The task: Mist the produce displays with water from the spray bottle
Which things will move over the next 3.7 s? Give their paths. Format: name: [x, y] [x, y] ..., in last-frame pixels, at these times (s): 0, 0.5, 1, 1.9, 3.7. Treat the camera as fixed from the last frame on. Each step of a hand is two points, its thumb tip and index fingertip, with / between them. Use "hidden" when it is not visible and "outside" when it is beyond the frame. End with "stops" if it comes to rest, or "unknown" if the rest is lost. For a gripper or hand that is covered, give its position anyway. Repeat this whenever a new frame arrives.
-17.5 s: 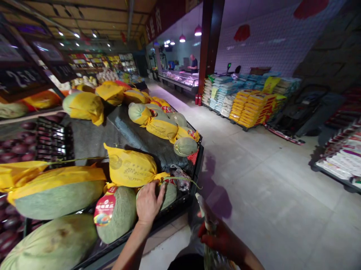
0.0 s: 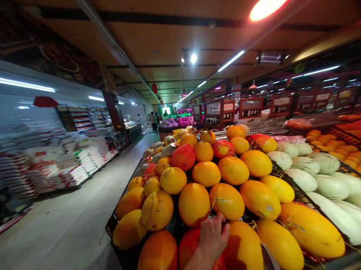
clear spray bottle: hidden [213, 268] [266, 242] outside outside

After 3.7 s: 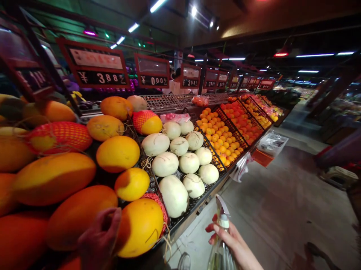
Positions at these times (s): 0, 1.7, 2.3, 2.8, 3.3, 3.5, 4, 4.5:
clear spray bottle: [223, 248] hidden [228, 198] [219, 199] [254, 189] [263, 187] [263, 180] [263, 171]
left hand: [120, 213]/[119, 213] [161, 195]/[154, 198] [179, 189]/[178, 191] [181, 192]/[177, 193] unknown

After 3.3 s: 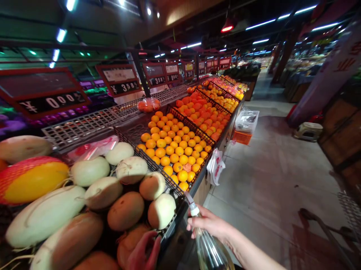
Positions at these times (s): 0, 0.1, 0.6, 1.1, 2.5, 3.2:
clear spray bottle: [208, 242] [219, 232] [222, 211] [222, 191] [206, 156] [197, 153]
right hand: [187, 226]/[188, 217] [201, 217]/[199, 209] [208, 208]/[203, 200] [206, 185]/[203, 180] [194, 157]/[190, 158] [184, 153]/[181, 154]

